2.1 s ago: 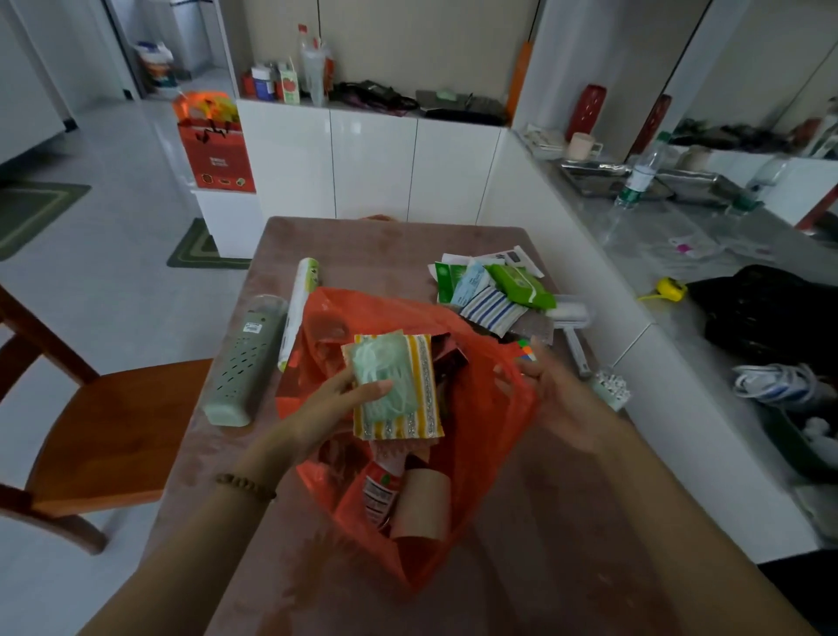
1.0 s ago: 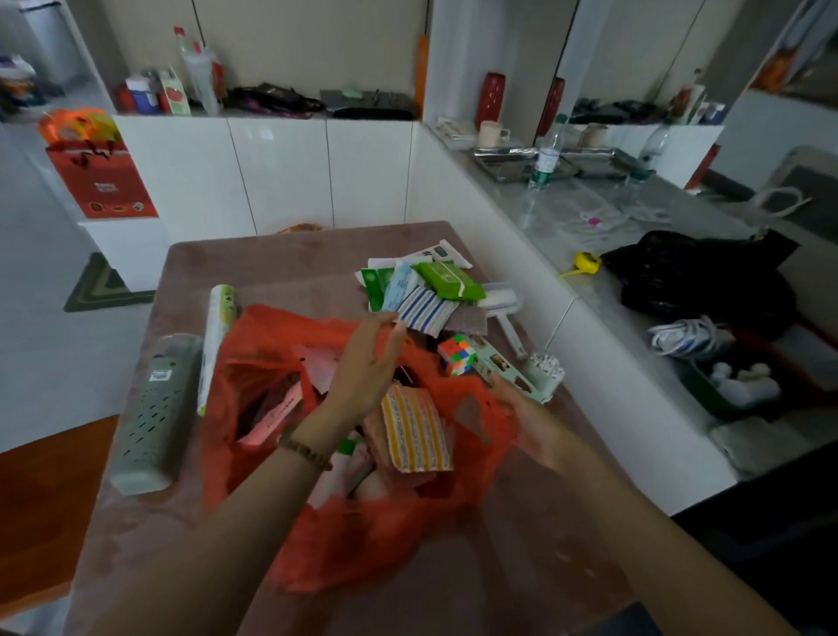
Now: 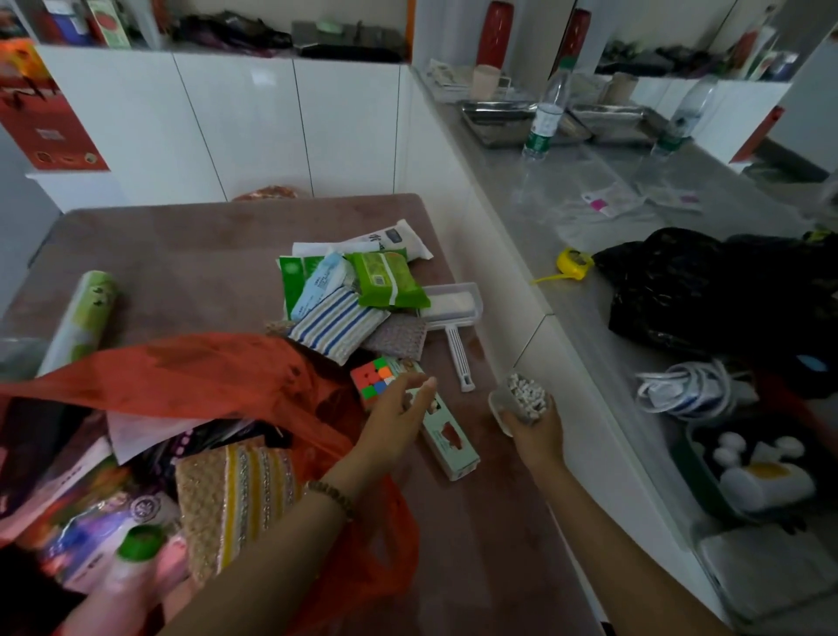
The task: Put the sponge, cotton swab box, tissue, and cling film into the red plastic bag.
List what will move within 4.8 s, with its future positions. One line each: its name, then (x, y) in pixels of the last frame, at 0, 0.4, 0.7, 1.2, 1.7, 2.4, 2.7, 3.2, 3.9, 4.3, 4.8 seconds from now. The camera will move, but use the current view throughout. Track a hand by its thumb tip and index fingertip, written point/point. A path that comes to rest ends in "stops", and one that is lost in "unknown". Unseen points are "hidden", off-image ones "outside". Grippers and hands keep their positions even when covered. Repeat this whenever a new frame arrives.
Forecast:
red plastic bag: (196, 485) (196, 485) (187, 518) (125, 523) (154, 500) (154, 500) (154, 500) (154, 500) (222, 493) (208, 463) (208, 463)
clear cotton swab box: (520, 403) (372, 372) (241, 418) (330, 445) stops
Rubik's cube: (377, 380) (377, 380) (377, 380) (377, 380) (374, 363) (383, 356) (262, 383) (203, 447) stops
long pale green foil box: (443, 433) (443, 433) (443, 433) (443, 433) (426, 420) (456, 375) (349, 408) outside outside outside outside
gray textured sponge: (397, 336) (397, 336) (397, 336) (397, 336) (397, 336) (397, 336) (397, 336) (397, 336) (397, 336) (397, 336) (477, 359)
left hand: (435, 379)/(434, 378) (370, 358)/(373, 353) (204, 398)/(227, 406) (247, 379)/(256, 415) (392, 356)/(386, 349) (388, 357)/(370, 339) (242, 391)/(221, 359) outside outside outside (331, 330)/(310, 320)
right hand: (495, 410)/(522, 386) (342, 442)/(370, 365) (340, 433)/(344, 457) (349, 375)/(347, 404) (413, 431)/(441, 415) (506, 425)/(489, 426) (428, 468)/(419, 446) outside/(216, 585) (152, 511)/(144, 469) (225, 415)/(219, 399) (476, 340)/(485, 345)

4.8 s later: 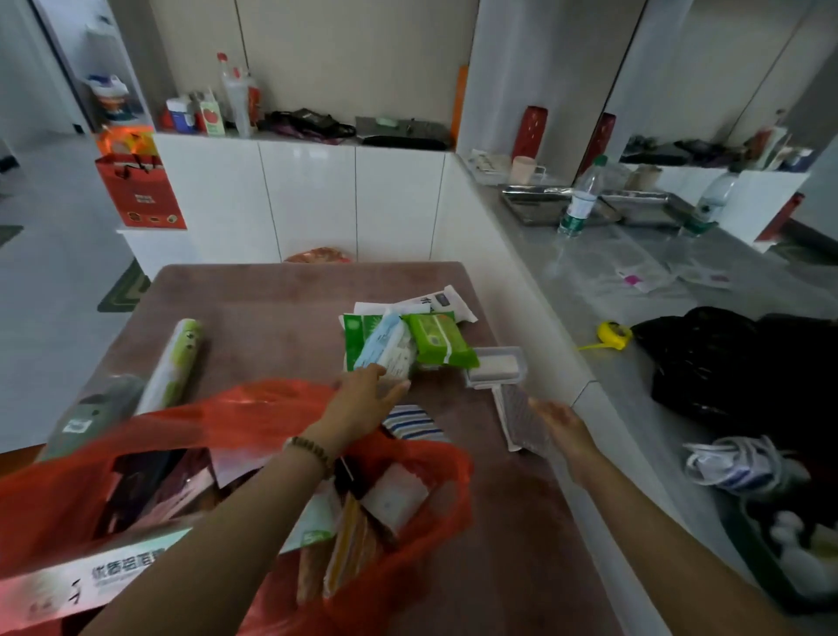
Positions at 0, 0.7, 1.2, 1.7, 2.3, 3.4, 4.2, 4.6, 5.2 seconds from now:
red plastic bag: (236, 511) (236, 511) (236, 511) (236, 511) (236, 511) (236, 511) (288, 532) (297, 533) (304, 507)
gray textured sponge: (526, 420) (508, 399) (464, 350) (450, 323) (445, 298) (322, 449) (244, 410) (227, 434) (227, 460)
blue and white striped sponge: (414, 424) (396, 375) (398, 353) (419, 287) (427, 248) (33, 537) hidden hidden hidden
lime green tissue pack: (440, 340) (440, 340) (440, 340) (448, 355) (443, 334) (227, 580) (182, 492) (243, 468) (243, 468)
left hand: (406, 383)/(383, 374) (387, 379)/(378, 370) (388, 369)/(369, 372) (429, 305)/(424, 322) (443, 280)/(430, 275) (84, 586)/(12, 515) outside outside outside
right hand: (529, 401)/(535, 406) (506, 383)/(508, 384) (460, 328)/(456, 333) (450, 297)/(442, 303) (443, 271)/(443, 274) (212, 513)/(223, 473) (133, 430)/(174, 433) (149, 451)/(277, 390) (117, 326)/(161, 327)

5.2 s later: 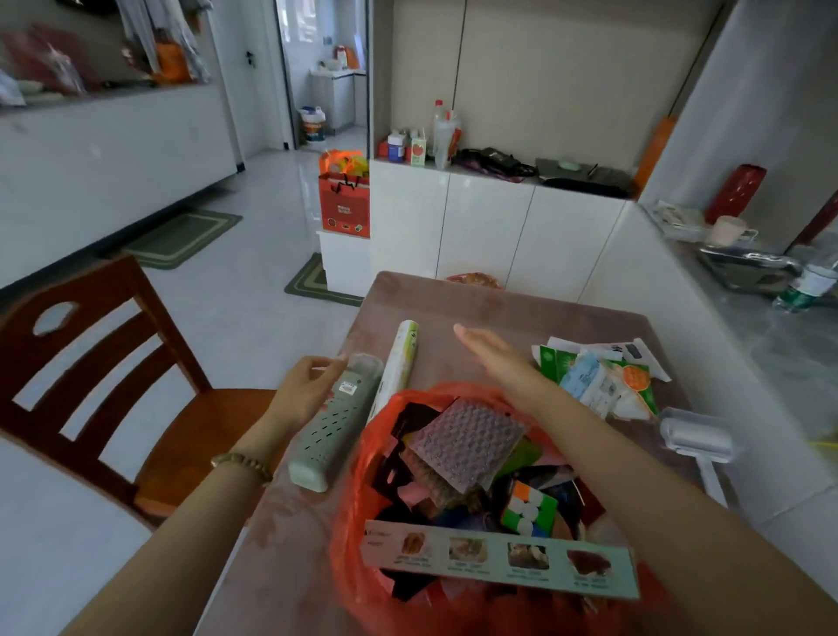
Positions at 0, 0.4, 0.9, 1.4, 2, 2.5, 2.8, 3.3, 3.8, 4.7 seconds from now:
red plastic bag: (484, 525) (484, 525) (484, 525) (484, 525) (484, 525) (484, 525) (484, 525) (474, 524) (470, 511) (471, 507)
gray-green perforated case: (335, 422) (336, 417) (342, 422) (331, 341) (422, 295) (603, 467) (598, 506) (551, 523) (548, 450) (544, 450)
white and green cling film roll: (395, 368) (395, 368) (390, 380) (385, 315) (464, 288) (577, 434) (569, 493) (525, 519) (517, 509) (539, 511)
left hand: (346, 354)/(336, 362) (357, 395)/(337, 392) (364, 415)/(338, 404) (335, 314)/(340, 337) (415, 272)/(437, 287) (613, 397)/(580, 391) (601, 455)/(563, 445) (580, 505)/(534, 475) (522, 540)/(544, 417) (343, 406)/(354, 426)
right hand: (457, 327)/(460, 331) (393, 350)/(405, 368) (373, 381)/(392, 389) (379, 315)/(372, 329) (455, 278)/(441, 294) (577, 435)/(559, 428) (698, 496)/(706, 475) (731, 450)/(717, 453) (737, 392)/(769, 420) (626, 406)/(667, 416)

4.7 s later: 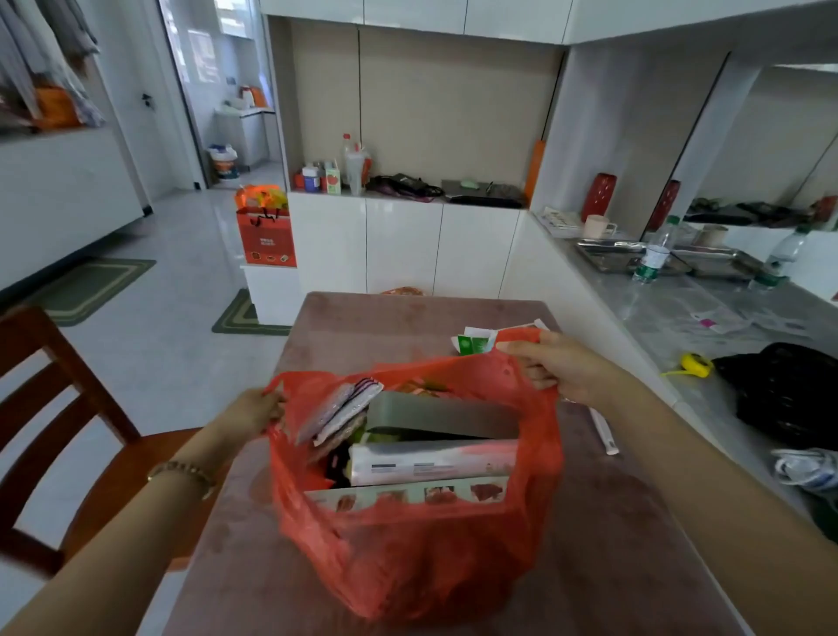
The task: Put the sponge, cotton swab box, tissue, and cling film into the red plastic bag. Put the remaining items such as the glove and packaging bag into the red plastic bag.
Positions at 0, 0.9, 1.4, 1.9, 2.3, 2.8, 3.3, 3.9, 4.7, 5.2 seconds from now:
red plastic bag: (416, 485) (432, 444) (405, 423) (405, 423) (405, 423) (405, 423) (405, 423) (405, 423) (405, 423) (423, 464)
white lint roller with clear cover: (601, 428) (601, 428) (601, 428) (601, 428) (584, 395) (573, 366) (585, 305) (503, 266) (468, 268) (412, 328)
blue and white wipes pack: (498, 364) (498, 364) (498, 364) (498, 364) (496, 369) (508, 370) (513, 303) (418, 295) (401, 352) (389, 415)
left hand: (281, 397)/(293, 412) (369, 256)/(384, 267) (403, 283)/(349, 281) (525, 311)/(488, 330) (518, 364)/(492, 360) (519, 369)/(504, 364) (519, 291)/(506, 290) (416, 267)/(417, 265) (332, 310)/(307, 303) (292, 321)/(307, 332)
right hand: (497, 348)/(521, 347) (442, 322)/(449, 332) (531, 304)/(511, 339) (594, 374)/(596, 381) (578, 404)/(579, 407) (575, 376)/(573, 380) (587, 327)/(589, 328) (491, 294)/(473, 307) (410, 328)/(408, 325) (385, 393)/(392, 377)

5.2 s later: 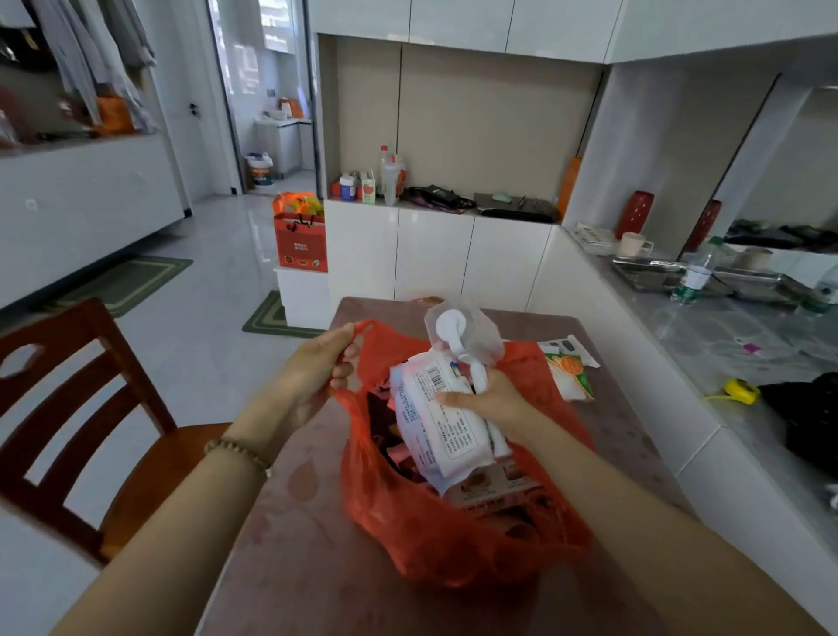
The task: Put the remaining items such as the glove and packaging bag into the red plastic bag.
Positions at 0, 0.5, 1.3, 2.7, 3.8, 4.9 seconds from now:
red plastic bag: (458, 472) (461, 460) (439, 457) stops
white lint roller with clear cover: (463, 336) (412, 391) (412, 460) stops
blue and white wipes pack: (441, 420) (415, 445) (376, 484) stops
green disposable glove packet: (567, 375) (567, 375) (567, 375) (537, 348) (569, 274) (374, 350)
white packaging bag: (567, 349) (567, 349) (567, 349) (536, 356) (559, 282) (342, 351)
left hand: (353, 323)/(369, 334) (350, 325)/(366, 309) (460, 265)/(440, 282) (521, 340)/(512, 342) (567, 256)/(562, 273) (361, 354)/(370, 334)
right hand: (436, 398)/(442, 383) (434, 394)/(448, 416) (559, 305)/(553, 317) (570, 348)/(583, 356) (572, 276)/(570, 272) (476, 392)/(492, 432)

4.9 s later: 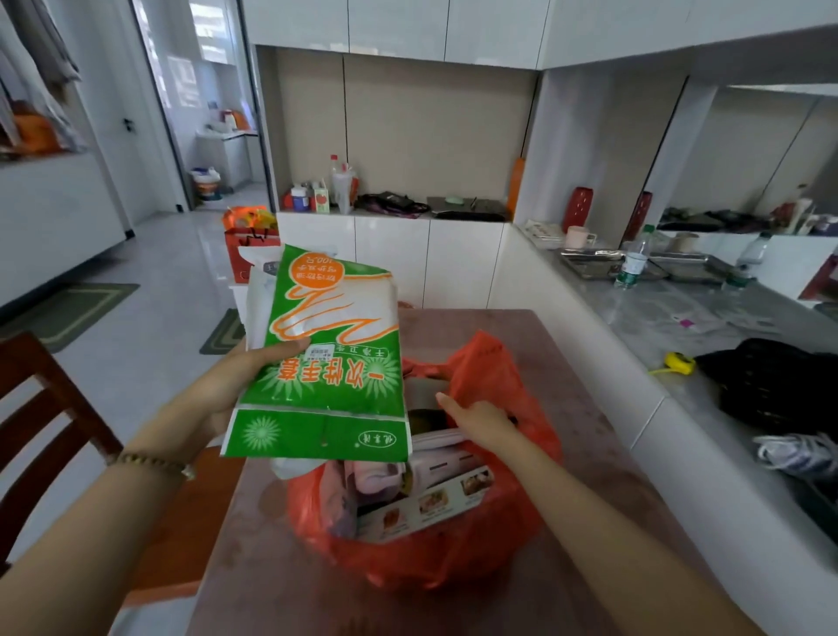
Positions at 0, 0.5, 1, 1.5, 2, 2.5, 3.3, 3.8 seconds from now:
red plastic bag: (426, 479) (430, 478) (420, 478) (415, 475) (415, 467) (442, 418) (443, 439) (431, 435)
green disposable glove packet: (325, 357) (362, 370) (437, 432) (478, 406) (477, 410) (477, 410) (477, 410) (501, 408)
white packaging bag: (295, 361) (326, 365) (361, 456) (471, 353) (416, 413) (416, 413) (416, 413) (446, 417)
left hand: (313, 362)/(324, 343) (354, 369)/(375, 344) (422, 399)/(416, 397) (479, 378)/(465, 353) (333, 371)/(328, 390) (386, 252)/(404, 259) (378, 319)/(373, 339) (362, 349)/(365, 327)
right hand: (436, 389)/(456, 426) (544, 338)/(567, 357) (545, 293)/(525, 309) (520, 302)/(508, 312) (475, 315)/(477, 317) (536, 264)/(551, 257) (500, 360)/(518, 349) (460, 438)/(446, 422)

